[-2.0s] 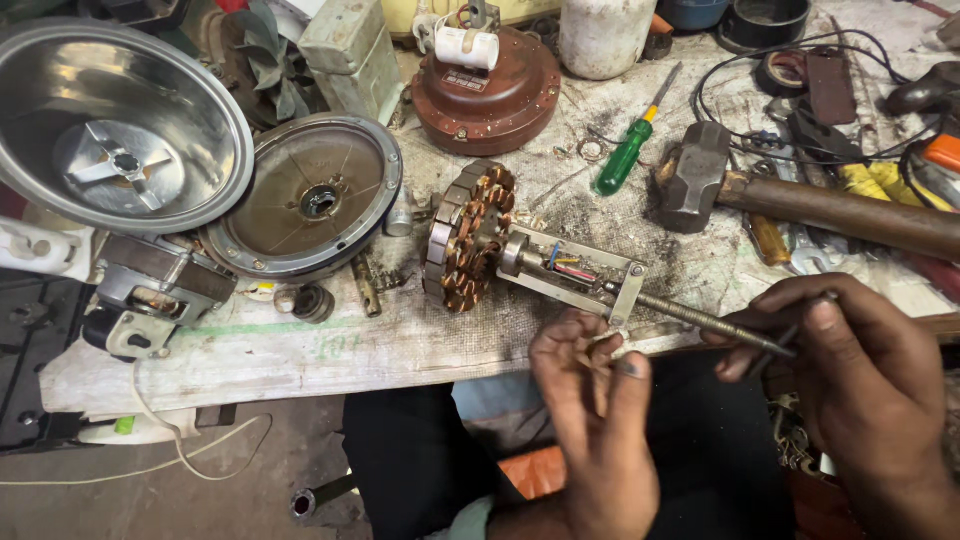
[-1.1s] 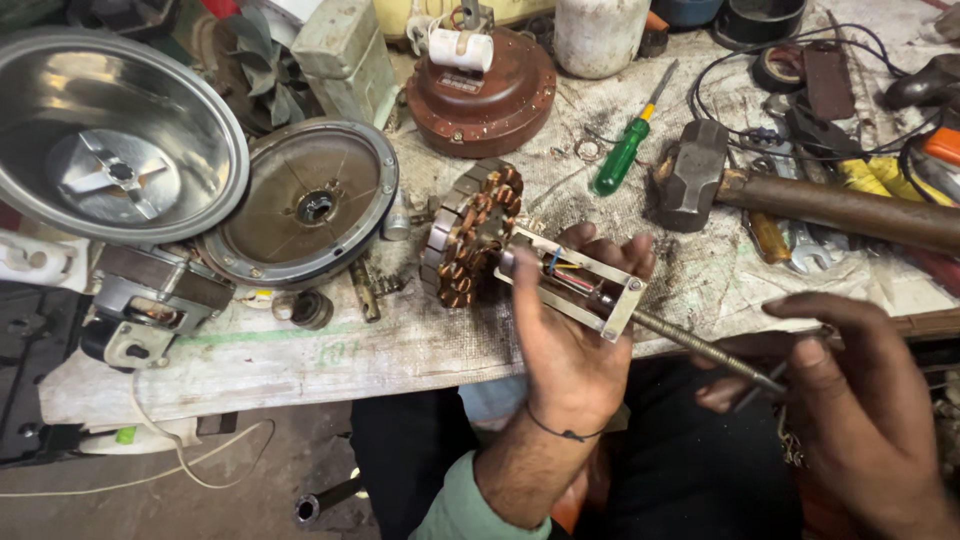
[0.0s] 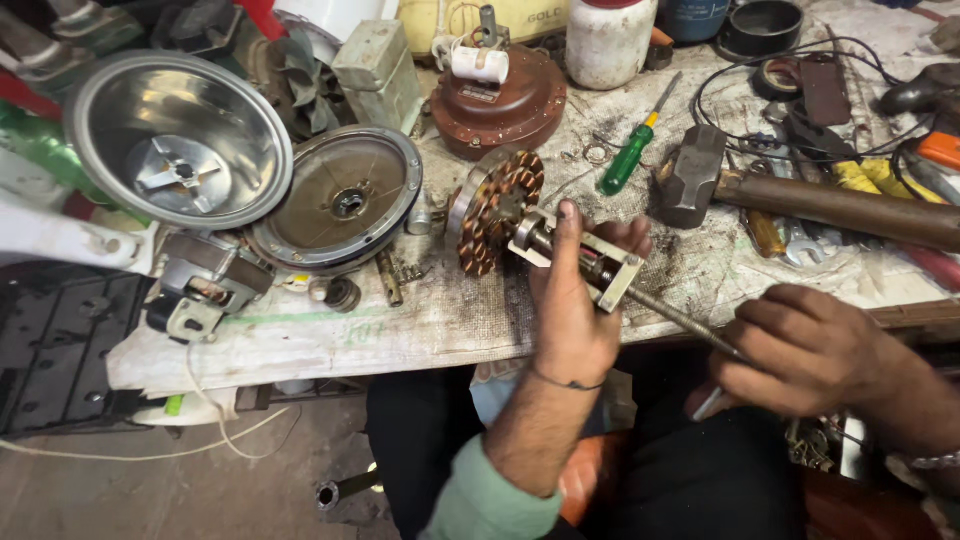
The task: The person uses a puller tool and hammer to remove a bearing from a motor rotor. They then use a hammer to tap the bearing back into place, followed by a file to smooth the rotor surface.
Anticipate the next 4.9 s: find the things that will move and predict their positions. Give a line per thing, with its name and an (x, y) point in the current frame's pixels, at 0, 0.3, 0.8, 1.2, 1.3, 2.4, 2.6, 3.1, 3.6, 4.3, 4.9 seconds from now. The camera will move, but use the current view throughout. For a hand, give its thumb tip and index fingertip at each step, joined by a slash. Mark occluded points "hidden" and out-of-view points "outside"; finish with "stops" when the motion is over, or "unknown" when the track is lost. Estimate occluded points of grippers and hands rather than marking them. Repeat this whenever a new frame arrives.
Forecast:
copper-wound motor rotor with shaft: (497, 212) (486, 205) (467, 191) (468, 198) (463, 200) (475, 165) (467, 176) (457, 179) (460, 185) (453, 198) (458, 201)
metal bearing puller with threaded screw: (619, 282) (610, 259) (609, 243) (605, 249) (602, 250) (609, 239) (606, 244) (592, 232) (598, 242) (589, 251) (588, 256)
left hand: (564, 215)/(592, 226) (614, 303)/(575, 276) (653, 214)/(561, 222) (641, 200)/(564, 224) (630, 193)/(570, 220) (627, 187)/(563, 212) (607, 186)/(560, 219) (578, 177)/(545, 207) (586, 196)/(557, 213) (576, 195)/(552, 215) (579, 193)/(559, 210)
right hand: (700, 404)/(747, 358) (706, 396)/(747, 324) (723, 356)/(750, 285) (713, 368)/(679, 258) (703, 373)/(677, 254) (708, 372)/(703, 285) (707, 377)/(705, 268) (699, 363)/(682, 252) (704, 357)/(714, 261) (703, 305)/(706, 270) (741, 276)/(715, 272)

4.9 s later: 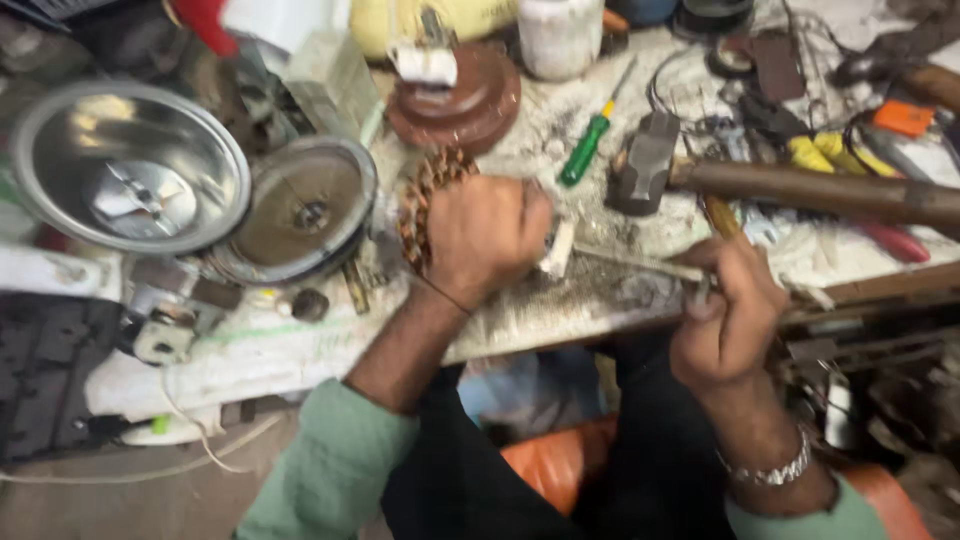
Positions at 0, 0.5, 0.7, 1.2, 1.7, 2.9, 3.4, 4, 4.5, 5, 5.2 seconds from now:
metal bearing puller with threaded screw: (559, 249) (568, 238) (573, 232) (578, 229) (581, 218) (578, 224) (597, 239) (589, 261) (571, 241) (563, 245) (565, 247)
left hand: (546, 187)/(530, 204) (555, 183)/(534, 205) (558, 169)/(531, 199) (549, 163)/(533, 195) (547, 156)/(532, 189) (563, 167)/(529, 199) (570, 172)/(536, 212) (572, 186)/(543, 226) (548, 178)/(527, 220) (544, 174)/(524, 209) (550, 180)/(529, 213)
right hand: (706, 260)/(686, 257) (697, 263)/(693, 243) (709, 251)/(702, 235) (716, 239)/(704, 234) (729, 192)/(709, 216) (748, 241)/(712, 259) (757, 228)/(740, 262) (700, 314)/(721, 299) (693, 382)/(660, 265) (683, 365)/(654, 261) (691, 373)/(658, 260)

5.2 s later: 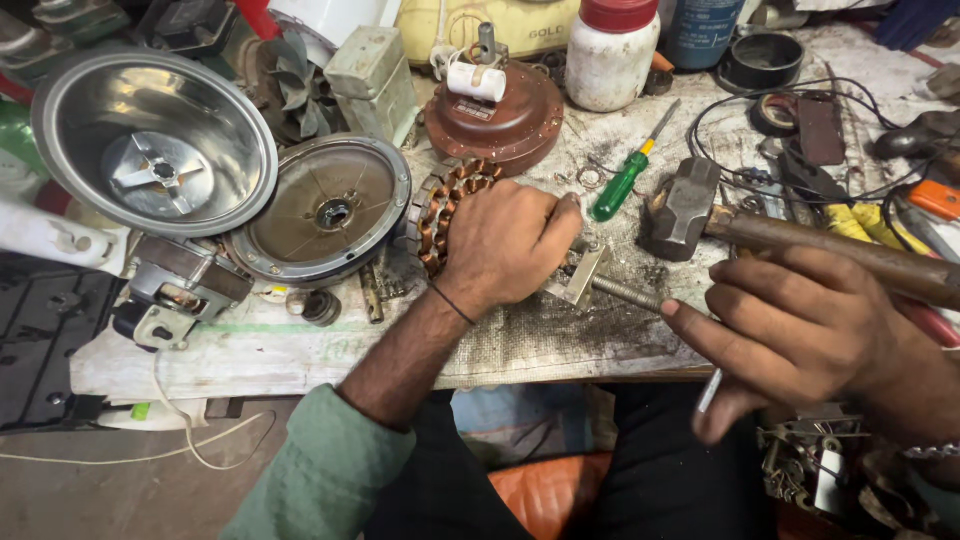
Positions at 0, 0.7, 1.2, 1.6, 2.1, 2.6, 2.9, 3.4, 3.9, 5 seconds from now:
copper-wound motor rotor with shaft: (447, 213) (458, 214) (452, 214) (456, 215) (438, 225) (438, 228) (439, 224) (422, 222) (416, 224) (516, 267)
metal bearing puller with threaded screw: (583, 276) (587, 283) (584, 278) (584, 285) (591, 262) (597, 270) (606, 277) (663, 237) (701, 236) (710, 235)
left hand: (576, 208)/(548, 237) (589, 220)/(551, 248) (601, 219)/(546, 246) (583, 215)/(545, 258) (559, 196)/(541, 233) (574, 197)/(545, 235) (581, 198)/(548, 233) (550, 168)/(548, 203) (471, 160)/(539, 157) (572, 359)/(480, 181)
right hand: (698, 422)/(678, 302) (706, 390)/(728, 294) (689, 385)/(741, 300) (684, 373)/(737, 327) (744, 285)/(721, 318) (738, 262)/(697, 267) (748, 245)/(719, 247) (820, 196)/(792, 208) (634, 246)/(648, 171) (570, 300)/(564, 254)

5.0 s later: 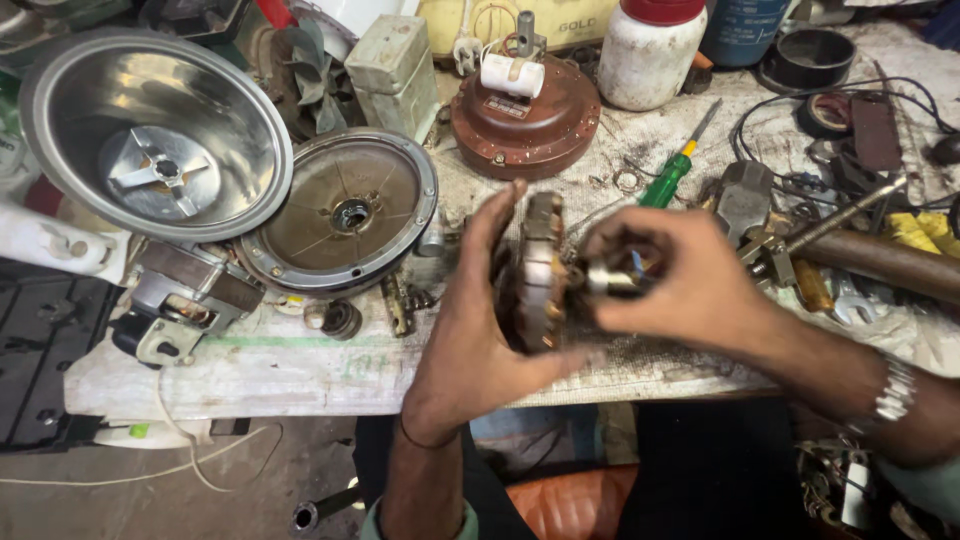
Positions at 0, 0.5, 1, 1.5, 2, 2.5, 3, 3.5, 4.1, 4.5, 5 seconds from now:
copper-wound motor rotor with shaft: (543, 274) (603, 336) (623, 336) (596, 332) (593, 333) (574, 330) (562, 328) stops
metal bearing puller with threaded screw: (774, 255) (774, 255) (774, 255) (774, 255) (774, 255) (774, 255) (774, 255) (774, 255) (765, 262) (776, 249) (808, 219)
short steel bolt: hidden hidden hidden hidden (729, 289) (727, 287) (707, 295) (713, 285) stops
left hand: (607, 375)/(509, 183) (662, 430)/(587, 241) (672, 437)/(605, 257) (654, 430)/(579, 259) (654, 431)/(581, 255) (634, 427)/(559, 252) (624, 425)/(547, 253) (625, 422)/(545, 247) stops
right hand: (597, 309)/(589, 261) (658, 353)/(636, 302) (669, 363)/(656, 308) (714, 350)/(676, 295) (736, 313)/(726, 232) (756, 329)/(739, 261) (724, 323)/(712, 288) (726, 316)/(713, 271) (761, 312)/(746, 242) (761, 312)/(761, 220) (784, 259)/(821, 179)

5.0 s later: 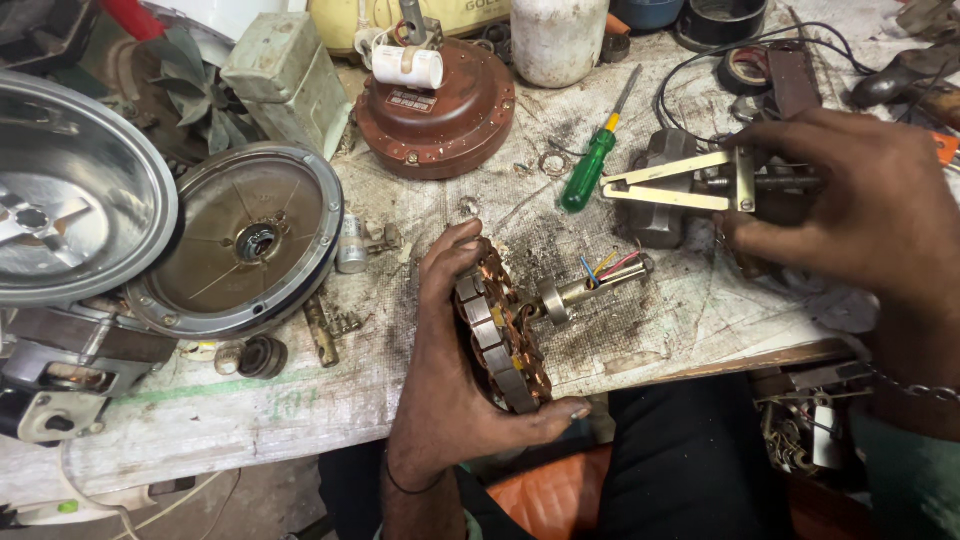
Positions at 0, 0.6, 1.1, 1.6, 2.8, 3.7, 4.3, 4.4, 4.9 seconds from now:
short steel bolt: (648, 262) (649, 262) (650, 261) (651, 263) (655, 254) (676, 246) (680, 281) (679, 282) (667, 236)
left hand: (579, 412)/(471, 250) (579, 409)/(474, 248) (579, 408)/(475, 249) (582, 409)/(476, 247) (596, 401)/(481, 234) (556, 386)/(453, 238) stops
right hand: (730, 220)/(755, 135) (709, 221)/(711, 166) (705, 224)/(700, 177) (673, 297)/(665, 262) (673, 279)/(689, 262) (703, 280)/(703, 244) (699, 304)/(694, 273) (693, 304)/(686, 270) (696, 255)/(691, 217)

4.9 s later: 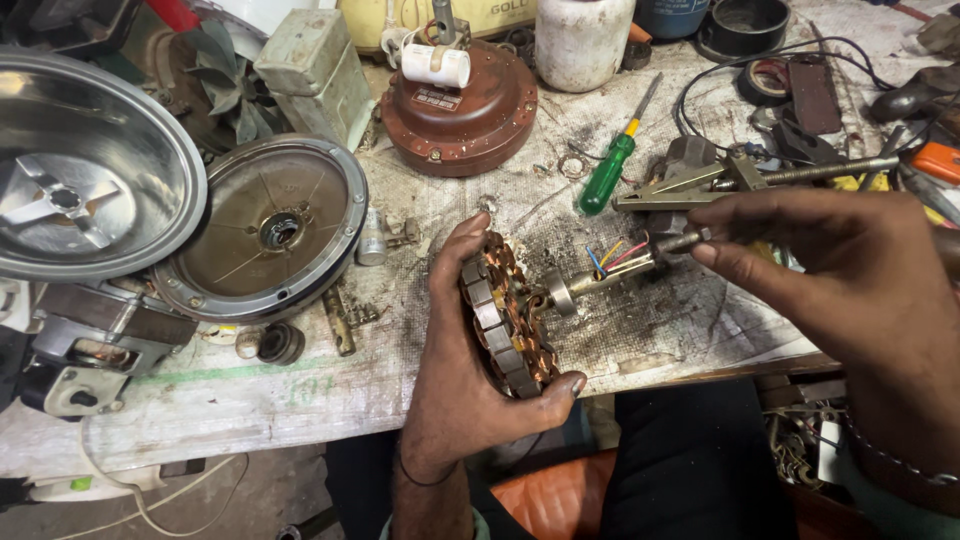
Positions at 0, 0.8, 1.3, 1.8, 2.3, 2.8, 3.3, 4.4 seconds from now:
copper-wound motor rotor with shaft: (510, 315) (510, 315) (511, 315) (512, 315) (521, 317) (549, 320) (577, 320) (552, 328)
left hand: (568, 387)/(472, 232) (569, 386)/(473, 227) (566, 388)/(474, 228) (572, 388)/(476, 234) (600, 402)/(490, 238) (614, 408)/(516, 230) (624, 415)/(554, 246) (597, 429)/(537, 253)
right hand: (709, 261)/(705, 224) (702, 258)/(696, 232) (705, 258)/(698, 236) (700, 260)/(697, 240) (696, 271)/(687, 248) (695, 279)/(680, 232) (628, 344)/(615, 275) (609, 367)/(603, 280)

